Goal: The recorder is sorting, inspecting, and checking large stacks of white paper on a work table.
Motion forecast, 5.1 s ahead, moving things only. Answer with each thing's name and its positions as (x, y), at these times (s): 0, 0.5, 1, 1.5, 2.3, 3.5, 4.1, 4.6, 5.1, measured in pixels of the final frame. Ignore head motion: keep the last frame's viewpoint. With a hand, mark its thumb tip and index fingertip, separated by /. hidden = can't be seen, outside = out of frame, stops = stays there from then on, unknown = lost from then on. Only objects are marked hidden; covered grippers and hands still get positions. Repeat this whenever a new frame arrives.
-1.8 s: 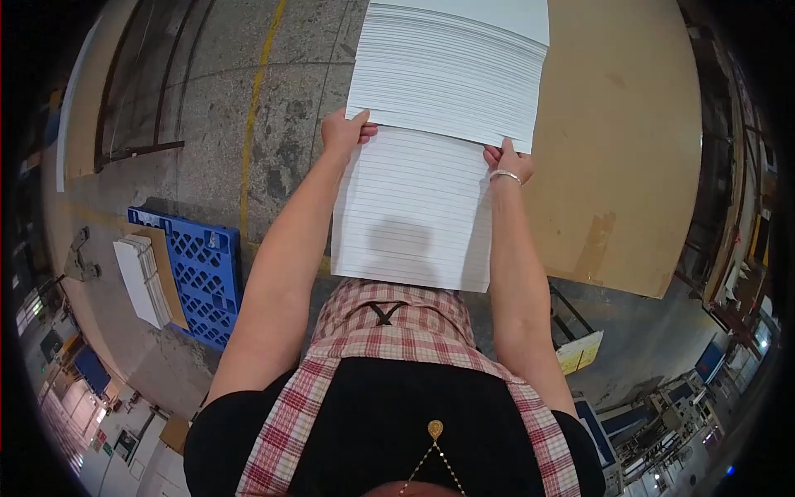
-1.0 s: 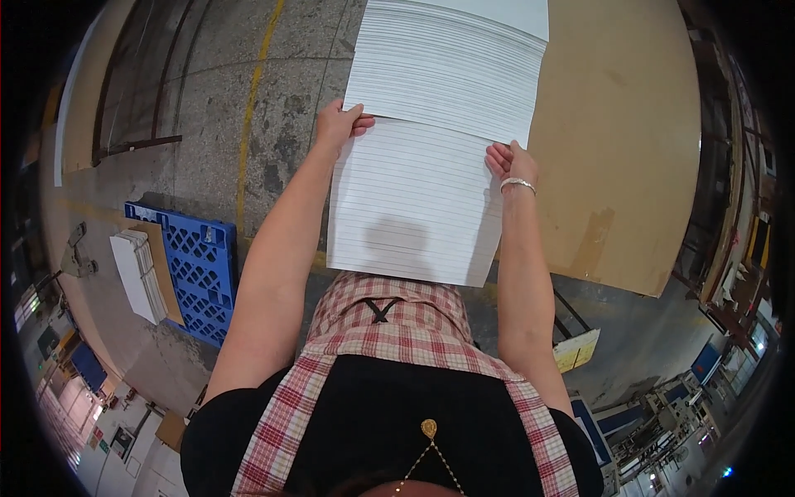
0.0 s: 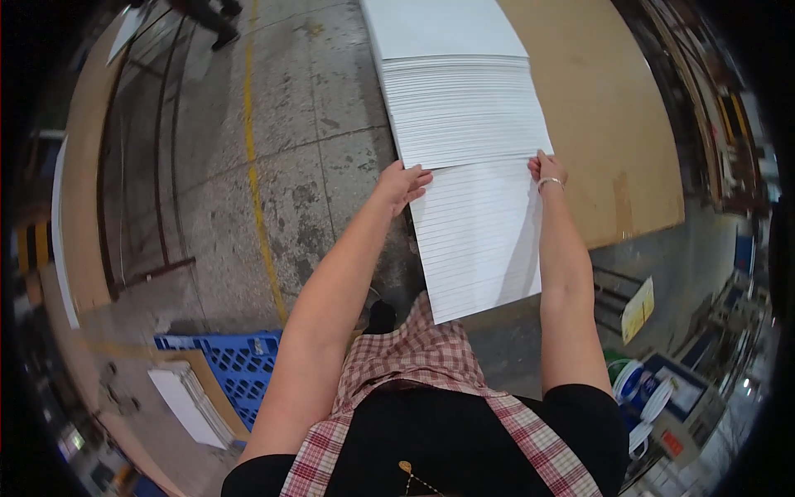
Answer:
fanned stack of white sheets with green undersides: (470, 134) (466, 131) (458, 123) (462, 137) (457, 146) (451, 125) (454, 95) (450, 86) (455, 78)
left hand: (420, 166)/(421, 166) (409, 169)/(410, 173) (406, 180)/(401, 189) (423, 149)/(434, 156) (533, 144)/(541, 145) (396, 31)/(459, 32) (397, 40)/(460, 39) (413, 72)/(465, 61) (400, 53)/(461, 52)
right hand: (537, 149)/(537, 157) (493, 191)/(490, 185) (427, 187)/(434, 189) (409, 192)/(416, 199) (390, 202)/(400, 194) (417, 177)/(416, 196) (409, 189)/(422, 183) (426, 210)/(431, 204) (411, 154)/(419, 166)

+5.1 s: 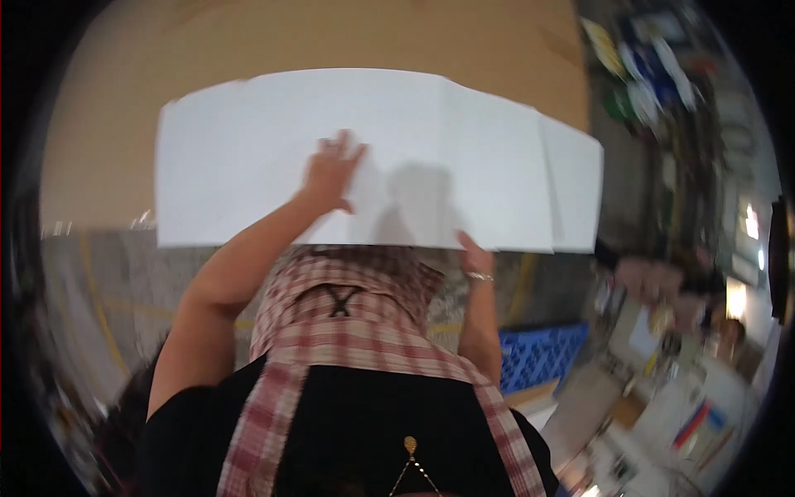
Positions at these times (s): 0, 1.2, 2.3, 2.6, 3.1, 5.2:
fanned stack of white sheets with green undersides: (397, 162) (424, 171) (416, 173) (410, 175) (417, 177) (432, 163)
left hand: (355, 213)/(373, 147) (305, 208)/(330, 143) (303, 210)/(327, 147) (298, 199)/(323, 146) (299, 205)/(323, 151) (255, 232)/(262, 147)
right hand: (467, 238)/(472, 230) (449, 240)/(454, 227) (442, 246)/(452, 223) (408, 226)/(433, 208) (416, 224)/(441, 202) (479, 248)/(479, 250)

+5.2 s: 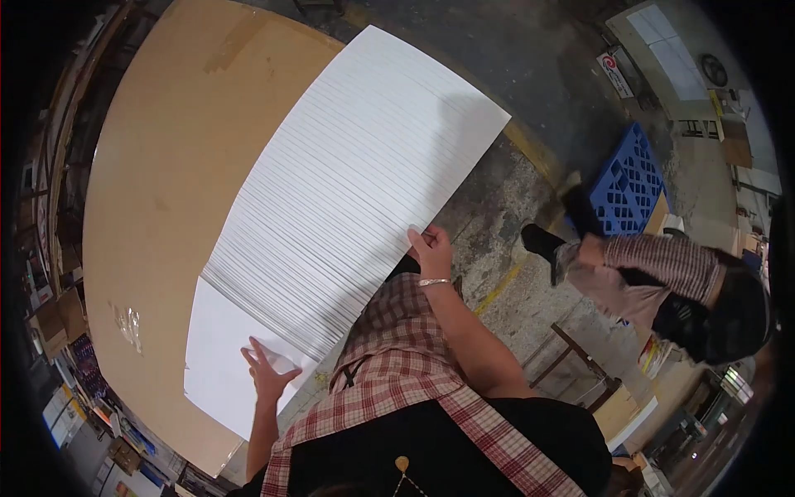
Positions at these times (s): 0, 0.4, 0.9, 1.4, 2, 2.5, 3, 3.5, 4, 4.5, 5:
fanned stack of white sheets with green undersides: (317, 230) (322, 236) (315, 244) (333, 219) (328, 235) (331, 214) (328, 213) (324, 230) (324, 238) (318, 244) (318, 255)
left hand: (295, 374)/(245, 337) (301, 368)/(253, 335) (320, 348)/(273, 313) (314, 360)/(267, 323) (316, 354)/(270, 319) (256, 160)/(239, 149) (276, 140)/(261, 131) (240, 192)/(234, 184) (308, 364)/(257, 329) (311, 362)/(263, 326) (313, 362)/(266, 326)
right hand: (408, 232)/(420, 224) (399, 240)/(389, 229) (407, 238)/(406, 200) (420, 226)/(419, 219) (417, 221)/(425, 192) (441, 206)/(425, 197) (429, 212)/(426, 211) (440, 226)/(441, 217) (413, 201)/(419, 183) (415, 187)/(428, 178) (416, 192)/(423, 189)

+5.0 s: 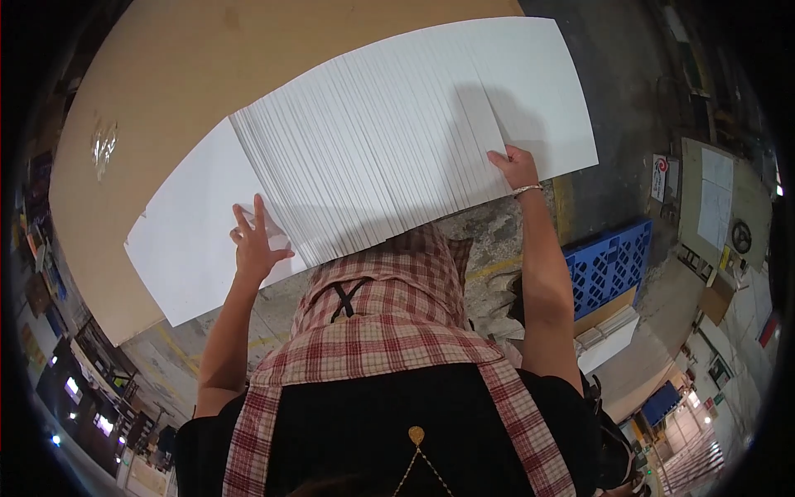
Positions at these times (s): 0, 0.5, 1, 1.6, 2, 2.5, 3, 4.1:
fanned stack of white sheets with green undersides: (360, 152) (355, 157) (349, 155) (348, 158) (344, 158) (354, 155) (360, 152) (364, 153)
left hand: (285, 258)/(258, 197) (288, 253)/(261, 193) (297, 247)/(270, 186) (297, 248)/(270, 188) (285, 250)/(259, 190) stops
right hand: (487, 154)/(491, 155) (438, 180)/(451, 169) (448, 169)/(463, 158) (447, 167)/(457, 175) (429, 168)/(442, 174) (423, 175)/(436, 170) (422, 175)/(441, 183) (426, 169)/(444, 178)

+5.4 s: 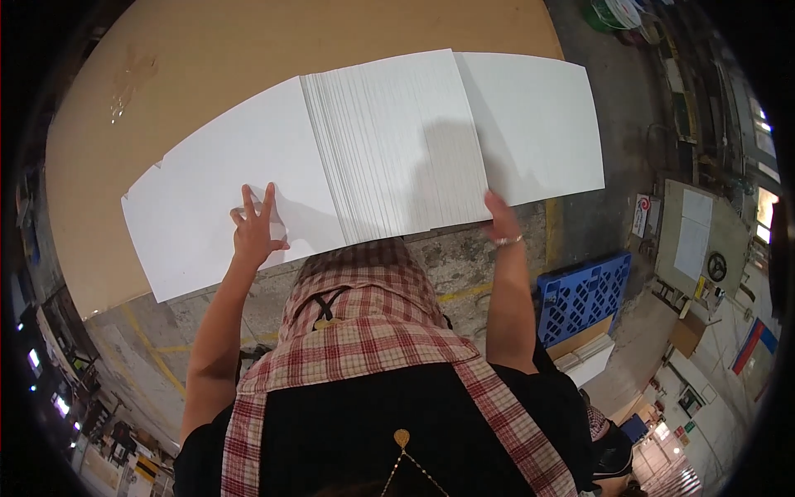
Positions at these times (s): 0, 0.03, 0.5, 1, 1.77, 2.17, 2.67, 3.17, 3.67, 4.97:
fanned stack of white sheets with green undersides: (366, 155) (365, 155) (329, 157) (335, 144) (348, 148) (389, 149) (369, 150) (382, 144) (397, 138) (383, 149)
left hand: (280, 249)/(271, 185) (279, 248)/(270, 184) (301, 238)/(295, 176) (330, 225)/(333, 164) (318, 230)/(321, 168) (297, 237)/(305, 177) (299, 232)/(301, 179) (285, 237)/(286, 181) (296, 234)/(297, 177) (281, 237)/(278, 188)
right hand: (480, 193)/(467, 183) (483, 201)/(464, 187) (447, 205)/(435, 190) (448, 193)/(455, 183) (444, 203)/(450, 190) (421, 205)/(438, 183) (389, 199)/(407, 175) (428, 200)/(428, 187) (413, 201)/(426, 178) (431, 195)/(426, 188)

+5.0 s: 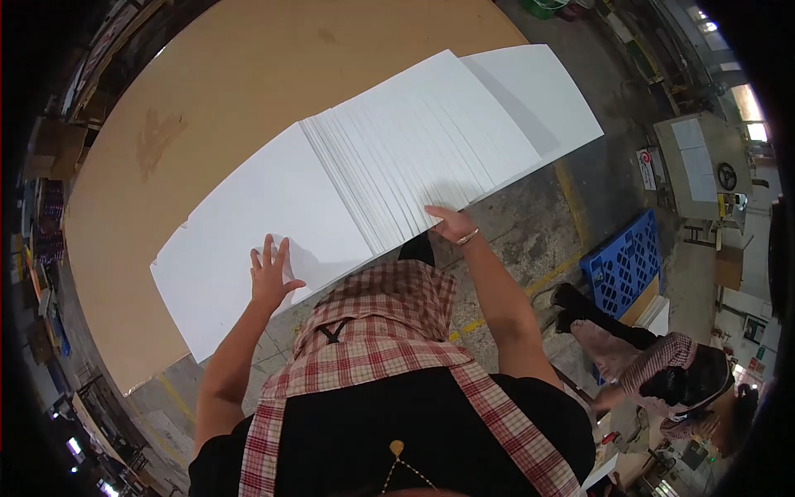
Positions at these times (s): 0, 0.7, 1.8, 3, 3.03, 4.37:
fanned stack of white sheets with green undersides: (370, 180) (376, 170) (375, 179) (358, 189) (357, 189) (307, 202)
left hand: (300, 287)/(286, 240) (288, 257)/(275, 221) (280, 313)/(259, 251) (282, 310)/(262, 256) (281, 311)/(261, 256) (302, 286)/(285, 233)
right hand: (425, 208)/(420, 205) (415, 214)/(413, 217) (406, 229)/(407, 213) (397, 228)/(400, 206) (404, 231)/(407, 211) (421, 188)/(423, 182)

